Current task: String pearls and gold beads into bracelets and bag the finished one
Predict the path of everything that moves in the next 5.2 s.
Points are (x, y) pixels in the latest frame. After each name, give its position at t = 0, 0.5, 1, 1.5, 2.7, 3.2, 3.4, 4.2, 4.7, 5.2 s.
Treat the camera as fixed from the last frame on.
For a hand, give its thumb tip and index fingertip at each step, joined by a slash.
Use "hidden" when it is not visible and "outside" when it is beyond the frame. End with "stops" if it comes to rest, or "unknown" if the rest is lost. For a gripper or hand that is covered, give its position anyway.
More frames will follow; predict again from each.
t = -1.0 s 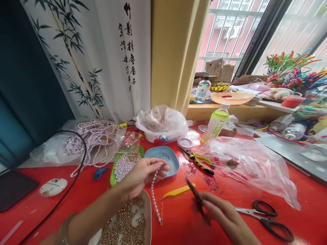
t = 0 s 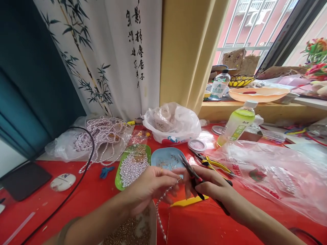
short pearl bracelet strand: (157, 206) (157, 206) (157, 209) (157, 203) (155, 198) (158, 205) (157, 206) (160, 200) (158, 197) (157, 201)
dark red-and-black pliers: (195, 177) (195, 179) (197, 179) (197, 176) (197, 176) (193, 176) (197, 172) (200, 169) (190, 181) (199, 170)
left hand: (180, 182)/(183, 184) (180, 184)/(185, 186) (181, 190)/(183, 189) (179, 182)/(181, 183) (174, 167)/(175, 167) (182, 187)/(185, 189) (182, 186)/(185, 185) (178, 178)/(181, 179) (172, 166)/(174, 165) (178, 180)/(183, 181)
right hand: (197, 187)/(183, 181) (191, 194)/(191, 189) (193, 192)/(194, 186) (191, 189)/(192, 185) (197, 189)/(187, 179) (185, 186)/(182, 188) (190, 181)/(190, 185) (191, 174)/(189, 173) (187, 188)/(189, 195) (192, 179)/(184, 169)

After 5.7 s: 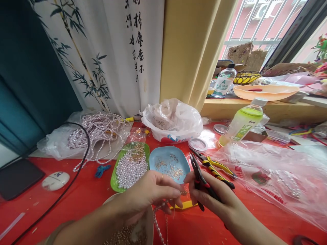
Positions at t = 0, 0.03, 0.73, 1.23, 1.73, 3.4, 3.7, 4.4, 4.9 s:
short pearl bracelet strand: (155, 214) (155, 214) (156, 218) (163, 222) (163, 219) (159, 219) stops
dark red-and-black pliers: (199, 178) (199, 178) (199, 176) (196, 179) (198, 177) hidden (212, 177) (200, 181) (202, 180)
left hand: (181, 195)/(186, 196) (181, 195)/(186, 196) (186, 199)/(186, 201) (182, 202)/(185, 207) (179, 196)/(181, 197) (184, 197)/(182, 194) (186, 201)/(184, 199) (186, 202)/(184, 198) (187, 200)/(185, 196)

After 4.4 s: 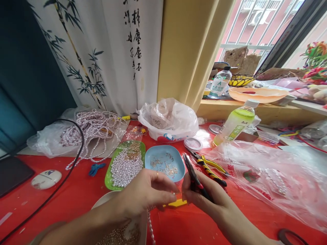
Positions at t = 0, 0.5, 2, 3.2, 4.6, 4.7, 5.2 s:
short pearl bracelet strand: (149, 215) (151, 214) (150, 198) stops
dark red-and-black pliers: (194, 178) (195, 177) (189, 187) (190, 182) (189, 188) stops
left hand: (179, 198)/(178, 195) (180, 197)/(179, 192) (172, 175)/(173, 170) (173, 174)/(171, 172) (173, 176)/(173, 170) stops
right hand: (182, 190)/(189, 195) (187, 182)/(188, 190) (191, 195)/(187, 204) (187, 192)/(190, 200) (189, 196)/(188, 207) (191, 196)/(186, 205) (188, 193)/(182, 199)

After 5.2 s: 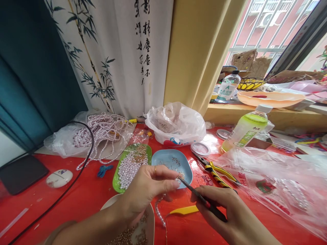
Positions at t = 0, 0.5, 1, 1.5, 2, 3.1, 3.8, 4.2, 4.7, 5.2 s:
short pearl bracelet strand: (156, 204) (158, 202) (163, 196) (168, 212) (168, 214) (165, 209) (160, 193) (163, 192) (161, 191) (164, 203)
dark red-and-black pliers: (198, 195) (199, 192) (189, 231) (191, 244) stops
yellow-and-black pliers: (211, 167) (211, 167) (211, 167) (211, 167) (211, 167) (215, 171) (227, 161) (214, 171) (200, 175) (202, 185)
left hand: (182, 184)/(182, 178) (179, 179)/(182, 175) (173, 165)/(168, 148) (184, 191)/(186, 175) (183, 195)/(188, 182) (176, 177)/(177, 171) (171, 165)/(171, 158) (171, 166)/(171, 159) (170, 163)/(169, 156) (183, 187)/(187, 177)
right hand: (197, 201)/(191, 208) (198, 197)/(194, 205) outside (205, 212)/(196, 215) (195, 203)/(195, 218) (227, 177)/(228, 176) (240, 165)/(224, 167) (233, 215)/(232, 203) (205, 193)/(193, 176) (215, 194)/(197, 184)

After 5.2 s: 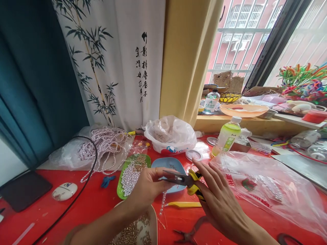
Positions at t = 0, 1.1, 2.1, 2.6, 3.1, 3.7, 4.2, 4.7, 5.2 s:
yellow-and-black pliers: (193, 181) (191, 185) (207, 163) (209, 172) (206, 172) stops
yellow tweezers: (184, 204) (184, 204) (184, 204) (184, 204) (172, 204) (179, 182) (179, 183) (184, 190) (177, 183)
left hand: (177, 182)/(180, 175) (181, 188)/(185, 181) (179, 184)/(178, 177) (179, 182)/(180, 175) (173, 173)/(175, 167) (174, 175)/(178, 168) (176, 177)/(180, 172) (177, 179)/(181, 175) (177, 180)/(180, 175)
right hand: (203, 188)/(189, 182) (205, 188)/(193, 187) (208, 177)/(203, 173) (210, 177)/(214, 178) (179, 205)/(179, 210) (185, 183)/(186, 197) (179, 180)/(181, 200) (180, 183)/(183, 203) (180, 184)/(186, 203)

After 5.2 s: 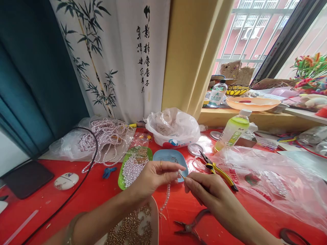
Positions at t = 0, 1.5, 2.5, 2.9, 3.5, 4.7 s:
short pearl bracelet strand: (168, 191) (163, 192) (182, 182) (168, 191) (181, 159) (173, 164)
yellow tweezers: (186, 181) (209, 175) (198, 182) (212, 183) (221, 156) (202, 186)
left hand: (182, 175)/(185, 170) (182, 175)/(181, 169) (182, 181)/(181, 181) (183, 176)/(182, 175) (168, 163)/(169, 164) (167, 177)/(181, 162)
right hand: (184, 178)/(191, 198) (193, 174)/(198, 182) (193, 183)/(188, 186) (189, 170)/(194, 178) (205, 150)/(214, 160) (182, 169)/(183, 179)

